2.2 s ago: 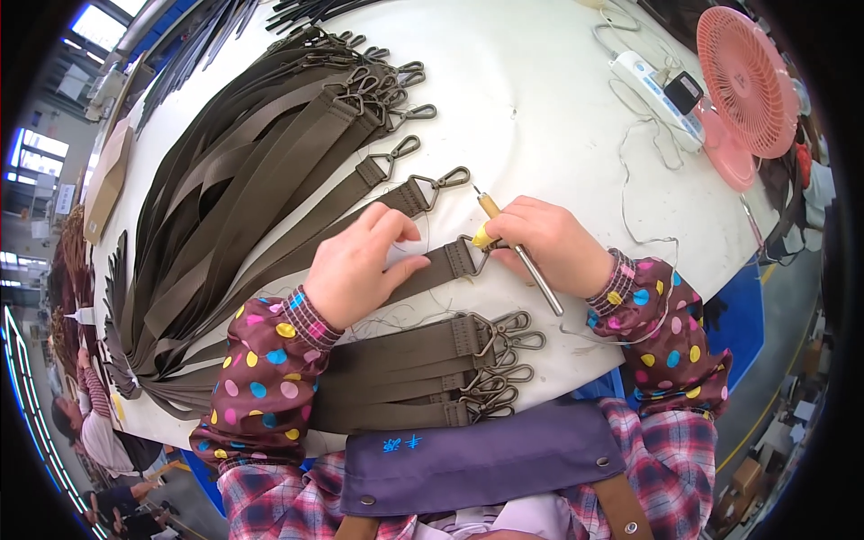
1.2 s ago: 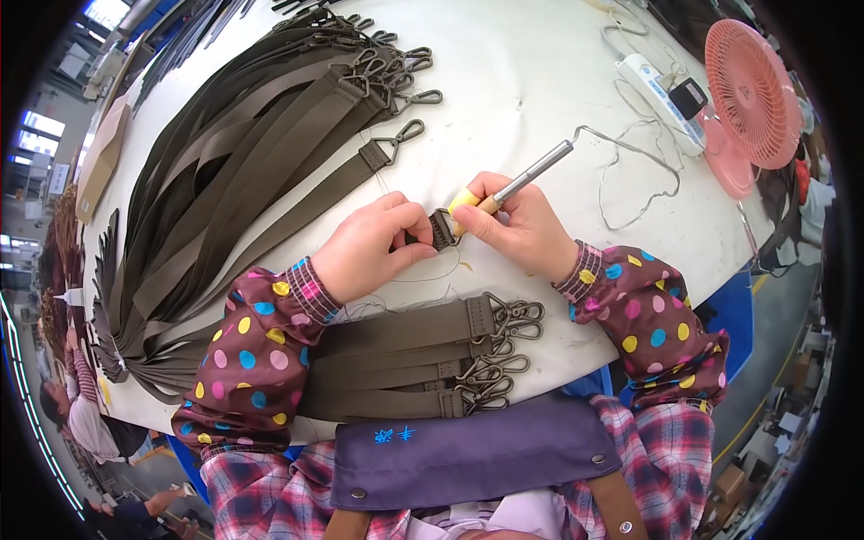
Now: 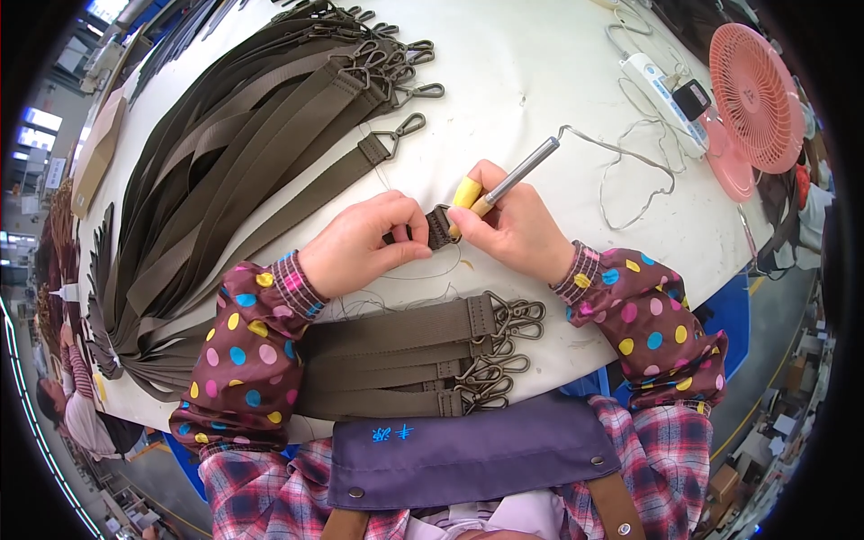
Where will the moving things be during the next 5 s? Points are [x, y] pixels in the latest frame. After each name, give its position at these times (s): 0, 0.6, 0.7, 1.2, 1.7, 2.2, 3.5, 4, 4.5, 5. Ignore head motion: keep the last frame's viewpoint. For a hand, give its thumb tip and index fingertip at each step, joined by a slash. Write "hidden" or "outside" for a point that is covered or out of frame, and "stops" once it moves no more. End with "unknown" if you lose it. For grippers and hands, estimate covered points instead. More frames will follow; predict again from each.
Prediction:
corded heat pen with metal handle: [505, 185] [499, 190] [498, 190] [496, 193] [497, 175] [494, 176] [468, 166] [467, 173] [505, 193] [503, 190]
olive webbing strap with snap hook: [432, 229] [406, 255] [407, 253] [407, 254] [411, 243] [411, 242] [391, 253] [392, 252] [423, 252] [416, 254]
left hand: [422, 250]/[411, 240] [425, 243]/[424, 230] [427, 238]/[425, 227] [429, 235]/[427, 223] [422, 214]/[411, 210] [423, 212]/[411, 210] [392, 232]/[385, 226] [390, 225]/[379, 223] [416, 245]/[419, 224] [414, 229]/[410, 223]
right hand: [454, 214]/[468, 204] [445, 219]/[461, 207] [444, 222]/[460, 208] [443, 223]/[461, 210] [446, 197]/[461, 187] [441, 198]/[462, 187] [432, 192]/[454, 180] [432, 203]/[451, 185] [456, 218]/[468, 207] [445, 209]/[466, 198]

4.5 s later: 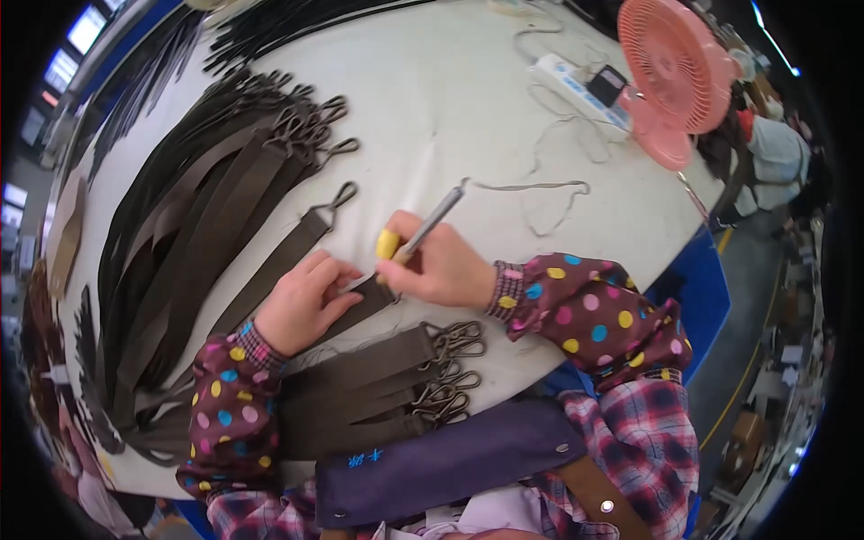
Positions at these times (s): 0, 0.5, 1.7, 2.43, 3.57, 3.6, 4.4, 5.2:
corded heat pen with metal handle: [423, 232] [419, 231] [415, 233] [436, 229] [427, 250] [427, 250] [433, 241] [432, 241]
olive webbing strap with snap hook: [362, 302] [356, 306] [356, 306] [357, 287] [367, 284] [367, 284] [357, 306] [356, 302]
left hand: [355, 297]/[354, 278] [349, 284]/[345, 279] [352, 282]/[346, 277] [332, 301]/[325, 298] [362, 295]/[348, 295] [362, 296]/[348, 295] [369, 294]/[368, 284] [369, 285]/[366, 278]
right hand: [382, 266]/[392, 254] [371, 261]/[388, 246] [373, 264]/[384, 252] [382, 255]/[393, 240] [383, 284]/[393, 266] [382, 284]/[393, 266] [390, 275]/[400, 260] [386, 275]/[398, 258]

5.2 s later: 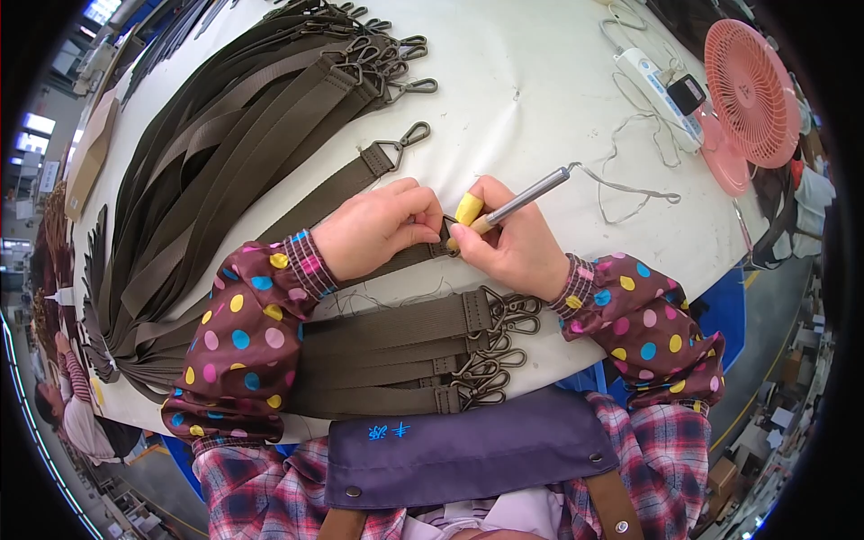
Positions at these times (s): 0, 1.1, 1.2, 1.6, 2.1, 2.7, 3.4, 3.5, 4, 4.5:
corded heat pen with metal handle: [510, 207] [517, 191] [516, 188] [509, 190] [506, 191] [523, 222] [514, 231] [535, 260] [525, 224] [496, 202]
olive webbing strap with snap hook: [413, 254] [413, 244] [411, 246] [413, 246] [415, 245] [424, 241] [421, 255] [426, 289] [414, 278] [414, 278]
olive webbing strap with snap hook: [351, 177] [351, 177] [351, 177] [351, 177] [351, 177] [351, 177] [351, 177] [351, 177] [381, 222] [396, 233]
left hand: [431, 238]/[428, 230] [425, 215]/[417, 204] [427, 211]/[424, 197] [427, 221]/[419, 215] [428, 221]/[421, 215] [426, 232]/[406, 207] [419, 233]/[420, 224] [418, 270]/[423, 259] [383, 243]/[375, 199] [373, 262]/[383, 224]
right hand: [453, 231]/[470, 216] [454, 205]/[470, 195] [457, 201]/[473, 193] [455, 205]/[469, 195] [453, 205]/[469, 197] [471, 209]/[474, 190] [484, 241]/[483, 219] [497, 274]/[491, 252] [486, 238]/[482, 214] [468, 213]/[459, 190]

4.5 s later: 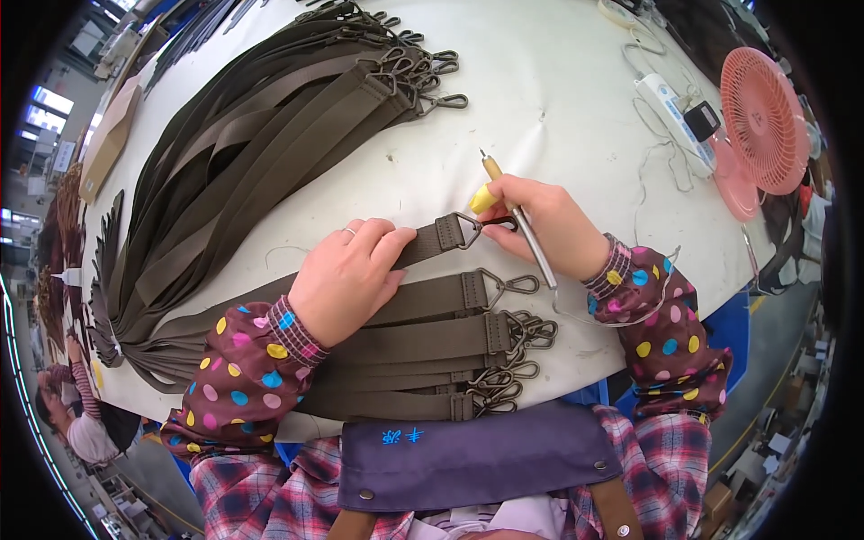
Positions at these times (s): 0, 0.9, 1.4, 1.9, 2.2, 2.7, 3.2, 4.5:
corded heat pen with metal handle: [520, 220] [523, 228] [531, 190] [528, 192] [523, 197] stops
olive webbing strap with snap hook: [423, 243] [439, 245] [452, 233] [452, 233] [450, 233] [450, 232] [449, 231] [432, 242]
left hand: [396, 271]/[409, 234] [449, 264]/[439, 236] [442, 256]/[431, 243] [439, 255]/[434, 244] [433, 248]/[426, 239] [433, 248]/[425, 239] [432, 247]/[425, 239] [416, 257]/[424, 235]
right hand: [492, 228]/[485, 206] [497, 209]/[481, 195] [471, 214]/[479, 208] [470, 212]/[484, 206] [466, 220]/[484, 213] stops

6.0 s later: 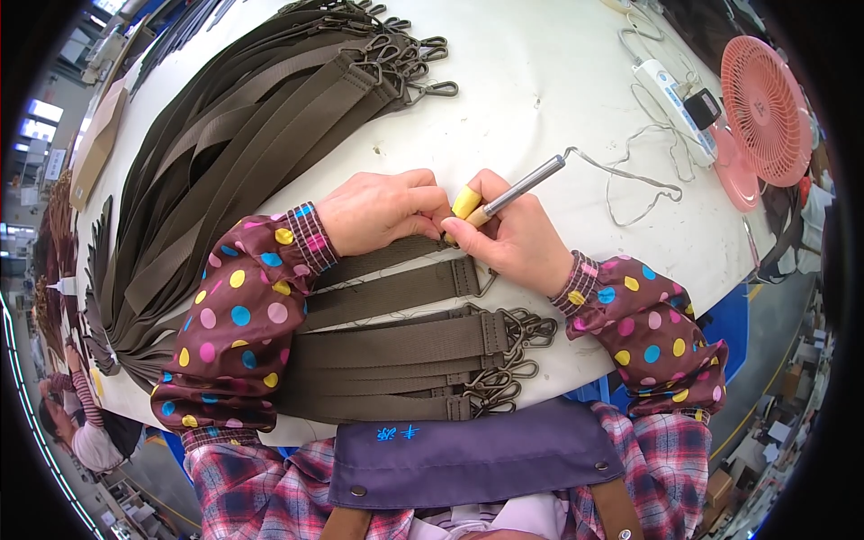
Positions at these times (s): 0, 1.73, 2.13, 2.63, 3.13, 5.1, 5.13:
corded heat pen with metal handle: [506, 197] [506, 176] [508, 174] [500, 179] [498, 179] [503, 193] [503, 193]
olive webbing strap with snap hook: [412, 247] [418, 240] [417, 241] [417, 242] [417, 241] [431, 221] [431, 221]
right hand: [446, 226]/[470, 214] [445, 201]/[471, 184] [443, 200]/[469, 184] [437, 205]/[465, 187] [436, 206]/[466, 190] [444, 221]/[462, 208] [444, 221]/[462, 208]

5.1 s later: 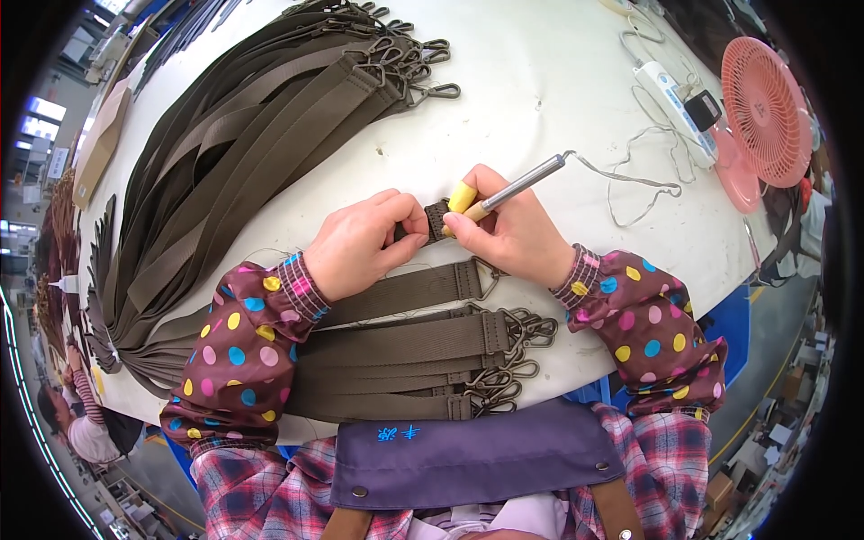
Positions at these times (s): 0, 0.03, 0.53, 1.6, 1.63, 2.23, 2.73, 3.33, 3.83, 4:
olive webbing strap with snap hook: [433, 221] [433, 221] [433, 222] [413, 244] stops
left hand: [416, 240]/[413, 233] [416, 240]/[413, 233] [415, 239]/[412, 232] [431, 227]/[429, 219] [432, 227]/[430, 219] [431, 223]/[428, 214] [433, 227]/[428, 215] [425, 213]/[418, 207] stops

